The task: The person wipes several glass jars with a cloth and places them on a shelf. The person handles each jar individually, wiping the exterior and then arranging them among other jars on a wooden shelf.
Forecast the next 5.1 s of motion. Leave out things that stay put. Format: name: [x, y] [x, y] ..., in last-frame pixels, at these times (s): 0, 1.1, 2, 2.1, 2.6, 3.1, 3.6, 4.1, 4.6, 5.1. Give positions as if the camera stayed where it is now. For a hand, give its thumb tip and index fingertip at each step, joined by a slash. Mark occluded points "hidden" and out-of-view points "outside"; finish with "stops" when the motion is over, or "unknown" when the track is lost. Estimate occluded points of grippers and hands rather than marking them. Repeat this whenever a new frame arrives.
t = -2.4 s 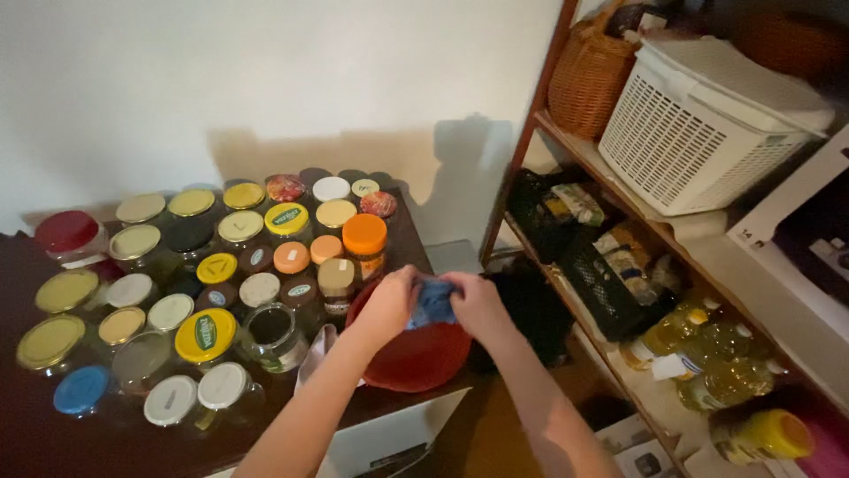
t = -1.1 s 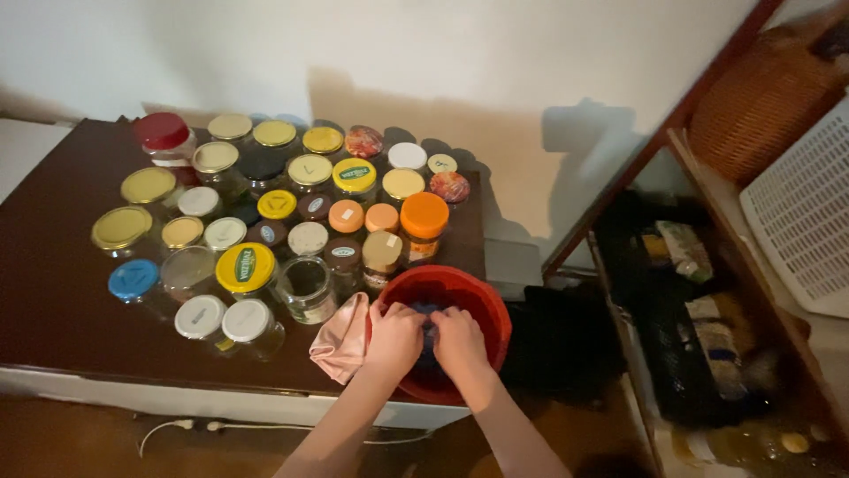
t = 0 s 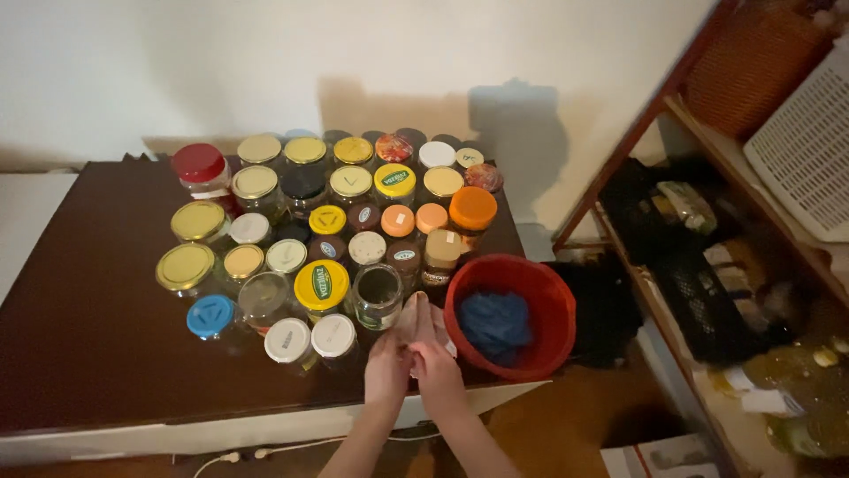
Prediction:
pink cloth: [422, 327] [405, 411] [427, 440] [430, 452] [434, 456] [399, 402] [392, 407] [409, 416] [413, 426] [429, 340]
small glass jar with white lid: [336, 341] [336, 341] [336, 341] [336, 341] [336, 341] [336, 341] [336, 341] [327, 338] [339, 369] [404, 297]
left hand: [408, 352]/[399, 333] [374, 345]/[377, 358] [400, 396]/[382, 411] [405, 396]/[391, 411] [398, 368]/[397, 354] [324, 378]/[306, 357] [349, 361]/[320, 322] [345, 360]/[327, 324] [359, 383]/[327, 344] [425, 295]/[395, 282]
right hand: [417, 356]/[409, 350] [441, 400]/[440, 402] [475, 418]/[465, 425] [494, 453]/[466, 432] [487, 440]/[464, 420] [465, 467]/[442, 449] [451, 472]/[431, 456] [460, 477]/[442, 460] [453, 465]/[438, 450] [408, 335]/[401, 331]

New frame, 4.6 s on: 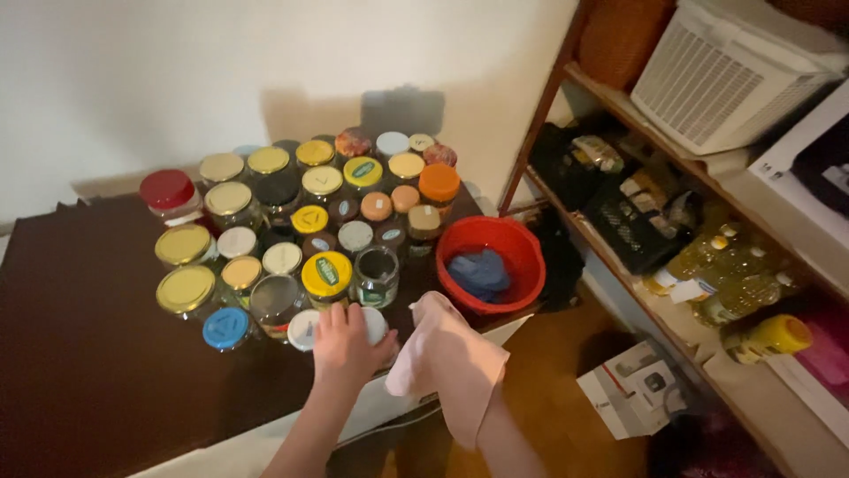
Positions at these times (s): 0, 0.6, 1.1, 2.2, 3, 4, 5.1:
pink cloth: [444, 361] [442, 283] [405, 335] [410, 319] [423, 298] [435, 325] [459, 271]
small glass jar with white lid: [370, 332] [425, 243] [427, 286] [420, 259] [414, 293] [419, 272] [423, 289]
left hand: [393, 336]/[355, 311] [448, 230]/[413, 233] [427, 234]/[428, 246] [406, 219]/[407, 223] [433, 262]/[419, 259] [434, 301]/[425, 272] [423, 307]/[404, 272]
right hand: [487, 377]/[468, 375] [426, 282]/[415, 285] [447, 263]/[452, 246] [437, 269]/[433, 246] [421, 262]/[414, 254] [459, 270]/[411, 257] [444, 247]/[446, 247]

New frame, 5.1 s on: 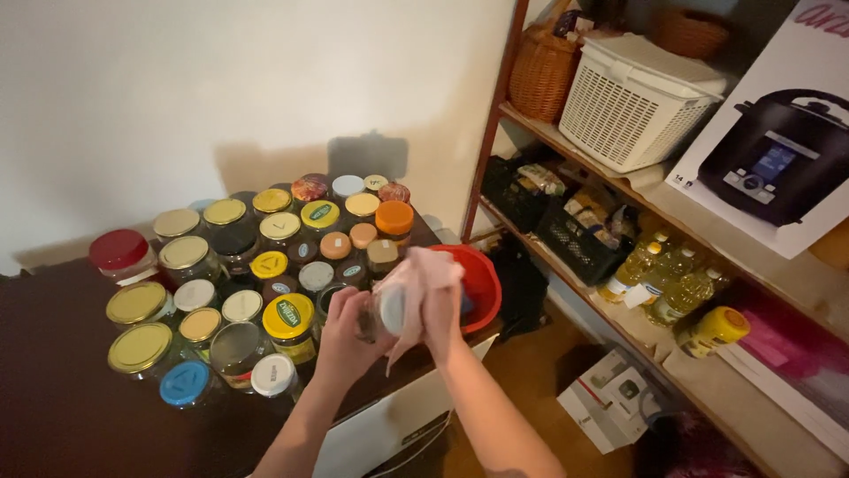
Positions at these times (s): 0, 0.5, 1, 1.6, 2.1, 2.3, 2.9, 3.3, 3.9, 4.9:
pink cloth: [422, 292] [410, 310] [413, 313] [397, 306] [404, 307] [407, 317] [382, 352] [382, 304] [377, 332] [394, 318]
small glass jar with white lid: [390, 312] [379, 326] [377, 342] [380, 352] [385, 342] [385, 305] [414, 306] [405, 298] [402, 312] [390, 294]
left hand: [392, 330]/[370, 298] [409, 344]/[387, 294] [407, 351]/[383, 337] [376, 334]/[396, 341] [396, 332]/[394, 340] [402, 328]/[384, 310] [362, 313]/[381, 323] [391, 314]/[389, 312] [344, 325]/[336, 310] [367, 333]/[363, 315]
right hand: [406, 270]/[408, 271] [421, 261]/[421, 269] [418, 259]/[417, 265] [412, 269]/[407, 274] [406, 270]/[398, 279] [378, 305]/[390, 318] [448, 272]/[409, 282] [433, 282]/[397, 273] [439, 279]/[427, 282] [379, 282]/[384, 292]

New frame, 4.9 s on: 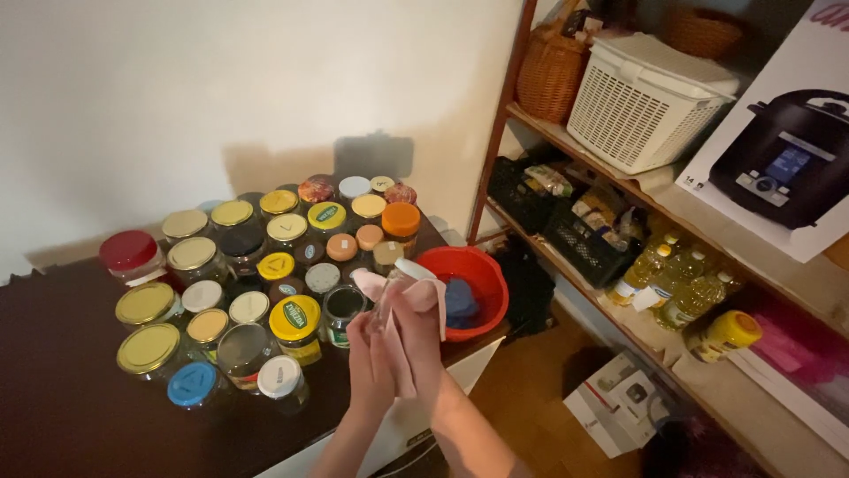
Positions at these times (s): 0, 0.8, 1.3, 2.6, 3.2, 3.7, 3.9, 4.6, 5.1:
pink cloth: [405, 319] [394, 304] [408, 319] [403, 320] [368, 384] stops
small glass jar with white lid: [399, 295] [400, 294] [389, 307] [347, 333] [338, 332] [333, 304] [345, 298] [364, 283] [404, 262]
left hand: [376, 334]/[372, 316] [380, 324]/[367, 309] [357, 319]/[398, 318] [296, 346]/[327, 341] [295, 357]/[325, 345] [333, 344]/[330, 324] [325, 327]/[337, 321] [353, 313]/[347, 284] [405, 292]/[389, 259]
right hand: [389, 283]/[394, 293] [400, 278]/[378, 285] [385, 313]/[394, 304] [386, 312]/[395, 311] [365, 381]/[366, 376] [343, 316]/[353, 295] [340, 324]/[353, 291] [365, 306]/[380, 274] [400, 290]/[425, 261]

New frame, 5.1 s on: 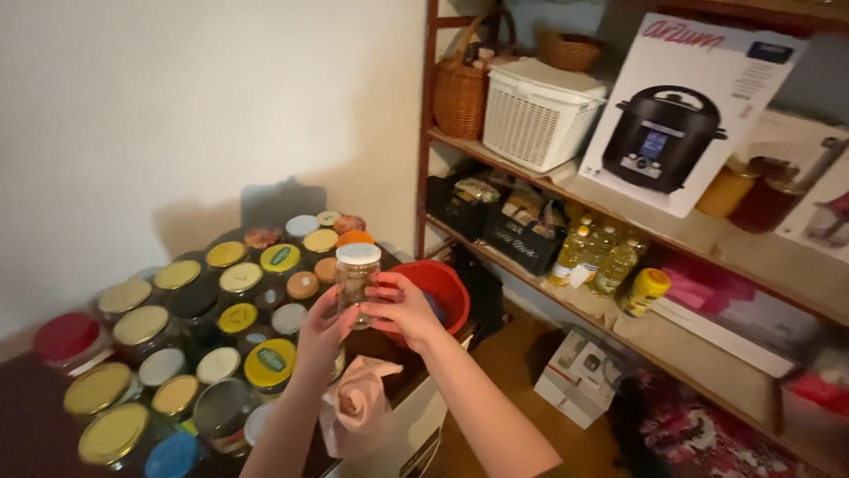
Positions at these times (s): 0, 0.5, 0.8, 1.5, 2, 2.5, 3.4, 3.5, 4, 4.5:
small glass jar with white lid: [357, 281] [448, 235] [506, 212] [612, 162] [652, 90] outside outside outside outside outside
left hand: [363, 308]/[343, 282] [459, 254]/[431, 240] [521, 225]/[486, 215] [624, 177]/[595, 168] [650, 106]/[624, 96] outside outside outside outside outside
right hand: [359, 308]/[376, 277] [446, 263]/[458, 237] [506, 236]/[513, 215] [604, 189]/[612, 171] [645, 118]/[661, 92] outside outside outside outside outside

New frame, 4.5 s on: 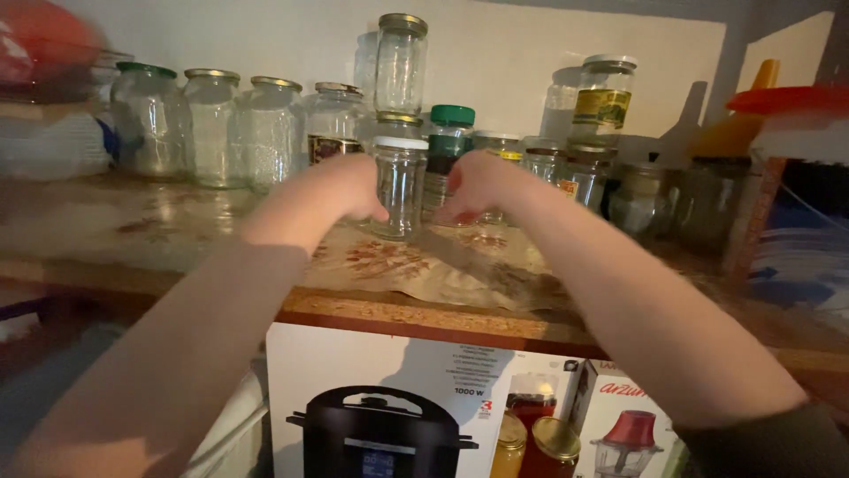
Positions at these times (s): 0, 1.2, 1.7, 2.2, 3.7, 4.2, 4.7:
left hand: [386, 220]/[363, 206] [342, 231]/[373, 215] [356, 224]/[382, 216] [361, 225]/[388, 216] [366, 225]/[387, 217] [376, 222]/[391, 217] [385, 229]/[393, 221]
right hand: [436, 216]/[452, 197] [443, 232]/[396, 212] [452, 229]/[406, 210] [448, 226]/[409, 206] [413, 219]/[411, 208] [413, 225]/[412, 216] [419, 229]/[416, 220]

